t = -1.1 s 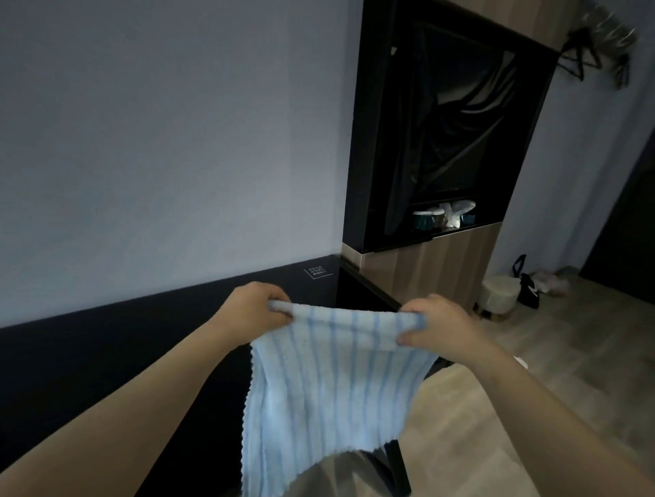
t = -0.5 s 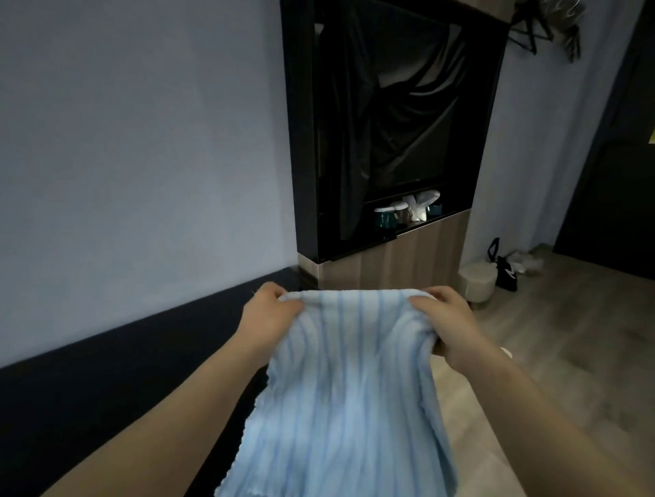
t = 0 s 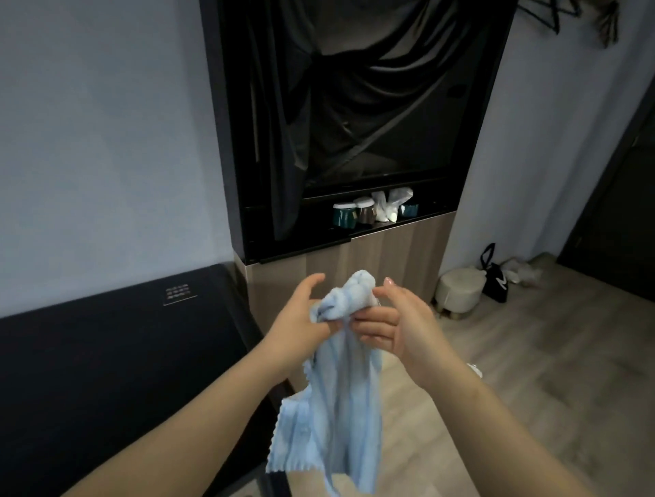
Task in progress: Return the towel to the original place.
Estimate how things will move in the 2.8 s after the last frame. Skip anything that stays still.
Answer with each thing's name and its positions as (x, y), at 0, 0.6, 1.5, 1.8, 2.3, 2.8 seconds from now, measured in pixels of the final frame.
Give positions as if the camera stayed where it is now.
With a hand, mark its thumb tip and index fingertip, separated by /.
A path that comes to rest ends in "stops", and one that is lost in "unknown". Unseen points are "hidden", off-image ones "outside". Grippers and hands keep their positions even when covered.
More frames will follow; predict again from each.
light blue striped towel: (340, 384) (384, 288) (398, 252) (388, 244) (335, 227) (321, 231)
left hand: (343, 321)/(325, 273) (364, 236)/(372, 256) (378, 247)/(369, 245) (360, 214)/(363, 225) (323, 213)/(314, 219) (306, 228)/(299, 233)
right hand: (378, 281)/(365, 293) (398, 240)/(396, 244) (408, 231)/(408, 232) (390, 212)/(387, 216) (343, 197)/(334, 208) (332, 225)/(327, 218)

